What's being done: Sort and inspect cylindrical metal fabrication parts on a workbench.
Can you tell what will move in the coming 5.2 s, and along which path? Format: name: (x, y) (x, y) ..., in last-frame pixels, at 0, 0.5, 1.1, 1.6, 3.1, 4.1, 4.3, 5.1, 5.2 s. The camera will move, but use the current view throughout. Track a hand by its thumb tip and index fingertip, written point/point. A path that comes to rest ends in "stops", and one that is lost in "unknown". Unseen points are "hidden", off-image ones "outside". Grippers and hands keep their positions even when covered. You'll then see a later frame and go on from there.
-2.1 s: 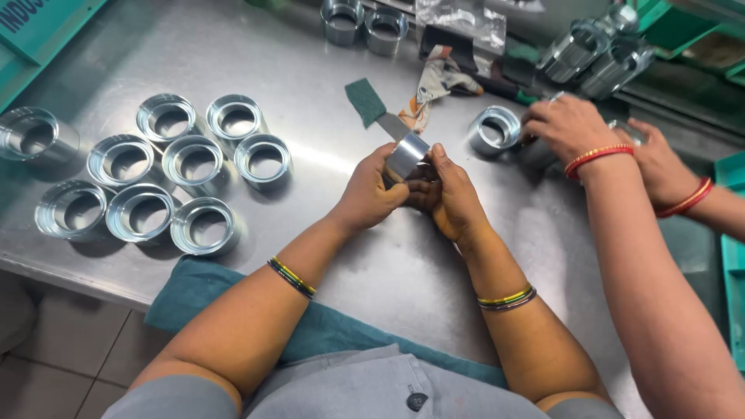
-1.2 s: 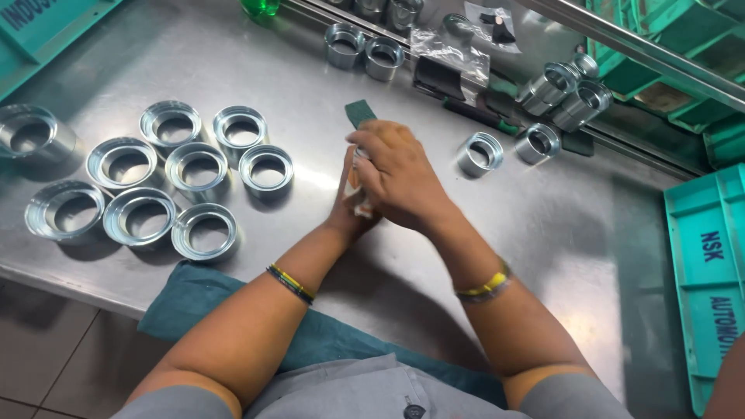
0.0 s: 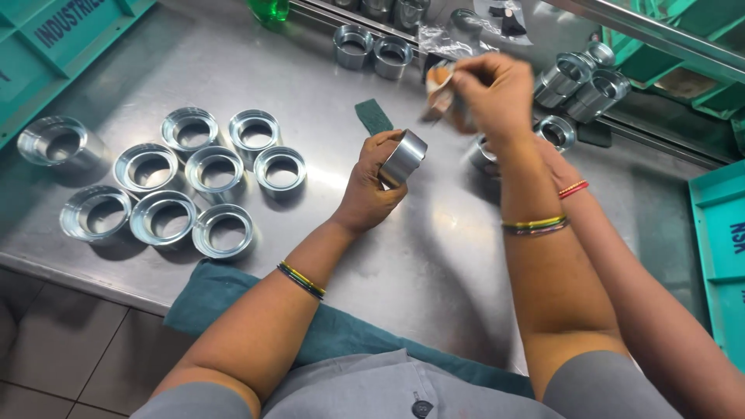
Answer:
shiny steel ring: (403, 158) (408, 160) (416, 171) (417, 172) (580, 181) stops
shiny steel ring: (281, 172) (281, 172) (281, 172) (281, 172) (360, 153) (420, 158) (419, 162) (406, 164) (400, 159)
left hand: (405, 185)/(411, 147) (407, 189)/(409, 153) (408, 207)/(417, 160) (405, 208)/(419, 157) (377, 186)/(356, 156) (413, 198)/(412, 155) (408, 204)/(420, 158) (407, 189)/(415, 161) (394, 160)/(395, 153)
right hand: (454, 74)/(454, 71) (399, 173)/(410, 143) (428, 161)/(419, 153) (446, 152)/(414, 154) (439, 184)/(447, 169) (409, 185)/(423, 143) (430, 161)/(416, 146) (435, 156)/(409, 163) (428, 170)/(409, 171)

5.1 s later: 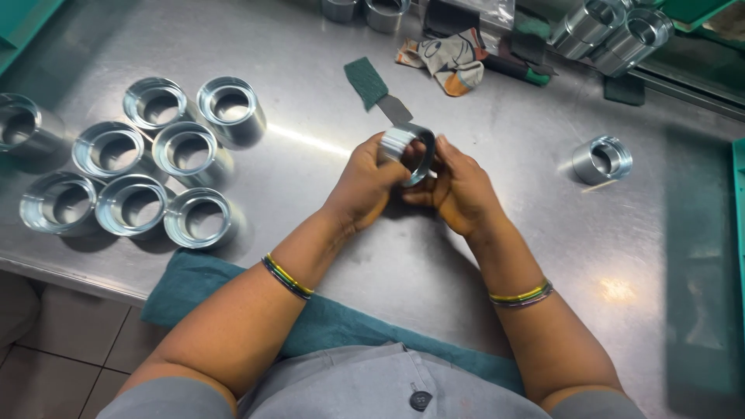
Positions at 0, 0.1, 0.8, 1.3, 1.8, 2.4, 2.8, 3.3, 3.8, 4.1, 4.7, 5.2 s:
shiny steel ring: (602, 161) (602, 161) (602, 161) (602, 161) (602, 161) (602, 161) (602, 161) (602, 161) (695, 201) (691, 195) stops
shiny steel ring: (407, 152) (401, 147) (573, 139) (568, 135) (568, 135) (568, 135) (568, 135) (560, 128) (664, 154) (672, 156) stops
shiny steel ring: (231, 109) (231, 109) (330, 120) (429, 159) (429, 156) (420, 153) (418, 177) (511, 124) (620, 146) (634, 139) stops
shiny steel ring: (190, 154) (190, 154) (190, 154) (190, 154) (190, 154) (190, 154) (190, 154) (391, 151) (391, 142) (418, 147) (431, 163) (428, 162)
left hand: (411, 175)/(421, 144) (397, 143)/(398, 135) (363, 156)/(330, 126) (417, 190)/(426, 146) (421, 191)/(430, 146) (423, 180)/(428, 155) (392, 130)/(393, 149) (407, 179)/(393, 132) (396, 160)/(381, 146) (421, 177)/(412, 129) (418, 199)/(433, 152) (416, 194)/(429, 151)
right hand: (442, 138)/(415, 145) (434, 154)/(414, 154) (544, 151)/(549, 144) (451, 135)/(412, 151) (410, 170)/(427, 124) (449, 141)/(425, 133) (433, 169)/(419, 169) (511, 154)/(512, 133) (612, 164)/(650, 137) (399, 174)/(428, 116) (451, 137)/(422, 139) (442, 142)/(422, 131)

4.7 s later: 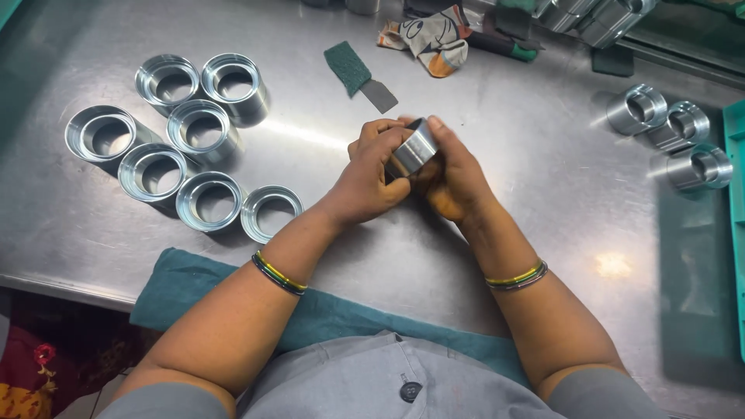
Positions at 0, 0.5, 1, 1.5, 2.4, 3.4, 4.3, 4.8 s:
shiny steel ring: (413, 148) (409, 147) (416, 143) (416, 138) (384, 123) (404, 153) (411, 147) (408, 143)
white and orange printed rag: (427, 40) (427, 40) (427, 40) (427, 40) (426, 42) (431, 168) (453, 149) (493, 54)
left hand: (404, 186)/(417, 137) (402, 181)/(413, 135) (405, 177)/(415, 128) (406, 182)/(412, 127) (402, 151)/(389, 104) (406, 178)/(410, 151) (404, 178)/(418, 135) (404, 174)/(411, 129)
right hand: (435, 119)/(405, 123) (425, 125)/(405, 115) (428, 129)/(408, 115) (397, 157)/(412, 109) (445, 77)/(449, 59) (412, 107)/(391, 97) (444, 155)/(462, 117) (414, 153)/(432, 105)

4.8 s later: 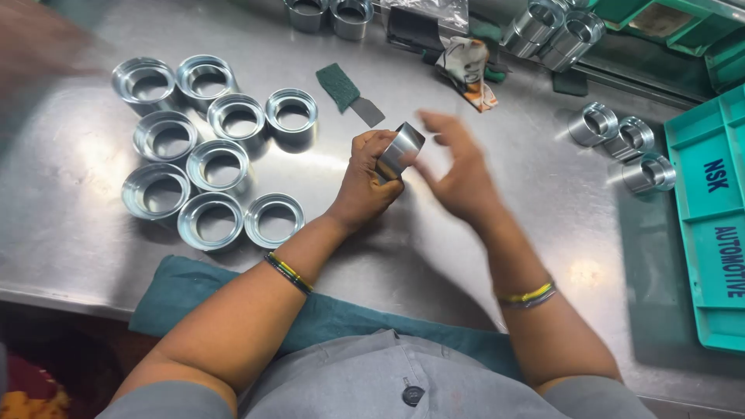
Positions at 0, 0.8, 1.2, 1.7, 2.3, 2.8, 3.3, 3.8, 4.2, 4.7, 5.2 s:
shiny steel ring: (400, 150) (406, 153) (393, 148) (385, 160) (575, 150) (615, 156) stops
shiny steel ring: (291, 118) (291, 118) (291, 118) (291, 118) (339, 133) (409, 150) (407, 155) (406, 153) (393, 147) (450, 139) (565, 110)
shiny steel ring: (237, 121) (237, 121) (237, 121) (237, 121) (237, 121) (237, 121) (237, 121) (237, 121) (237, 121) (245, 120) (370, 154)
left hand: (395, 181)/(400, 138) (394, 188)/(401, 139) (385, 155)/(388, 148) (345, 121)/(363, 147) (366, 165)/(329, 134) (394, 174)/(387, 142) (395, 192)/(404, 147) (396, 187)/(400, 142) (382, 158)/(382, 139) (329, 129)/(267, 99) (385, 175)/(373, 165)
right hand: (405, 160)/(420, 115) (423, 126)/(396, 135) (424, 144)/(402, 154) (392, 176)/(390, 144) (566, 155)/(572, 146) (379, 172)/(398, 127) (425, 133)/(397, 146) (409, 149)/(399, 129) (422, 144)/(401, 153) (434, 155)/(445, 148) (433, 144)/(439, 125)

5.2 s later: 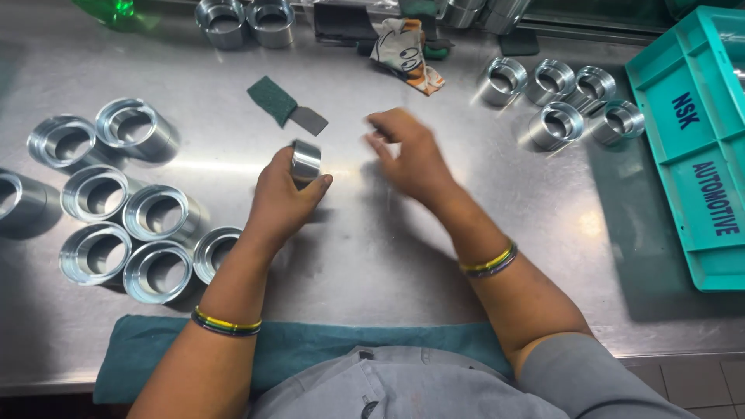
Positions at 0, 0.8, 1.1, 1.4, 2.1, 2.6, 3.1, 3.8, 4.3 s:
shiny steel ring: (503, 81) (503, 81) (503, 81) (503, 81) (487, 106) stops
shiny steel ring: (305, 162) (350, 165) (343, 165) (331, 161) (334, 162) stops
left hand: (326, 180)/(313, 172) (346, 205)/(348, 152) (342, 200)/(344, 152) (333, 193)/(335, 151) (332, 198)/(341, 155) (333, 197)/(339, 154) (335, 201)/(339, 153) stops
right hand: (368, 139)/(369, 118) (362, 128)/(337, 153) (370, 125)/(357, 136) (508, 109)/(505, 83) (489, 117)/(492, 112) (495, 87)/(495, 114) (503, 134)/(499, 115) (508, 118)/(502, 109) (494, 110)/(495, 107)

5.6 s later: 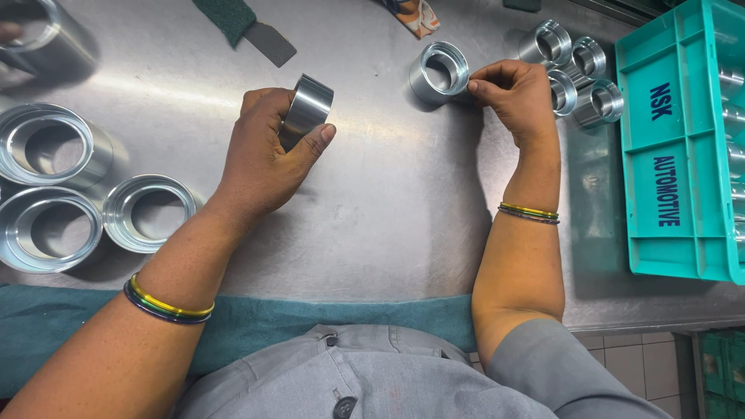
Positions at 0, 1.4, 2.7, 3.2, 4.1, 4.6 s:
shiny steel ring: (439, 73) (460, 62) (376, 96) (334, 110) (286, 104) (293, 109)
shiny steel ring: (307, 108) (306, 105) (326, 191) stops
green scouring pad: (226, 17) (226, 17) (226, 17) (226, 17) (349, 122) (329, 74)
left hand: (331, 131)/(312, 116) (329, 132)/(315, 115) (302, 127)/(297, 109) (326, 148)/(323, 122) (314, 143)/(285, 130) (321, 149)/(295, 131)
right hand: (470, 83)/(472, 78) (444, 86)/(469, 75) (395, 87)/(391, 71) (270, 5)/outside (328, 102)/(331, 113) (305, 73)/(311, 74)

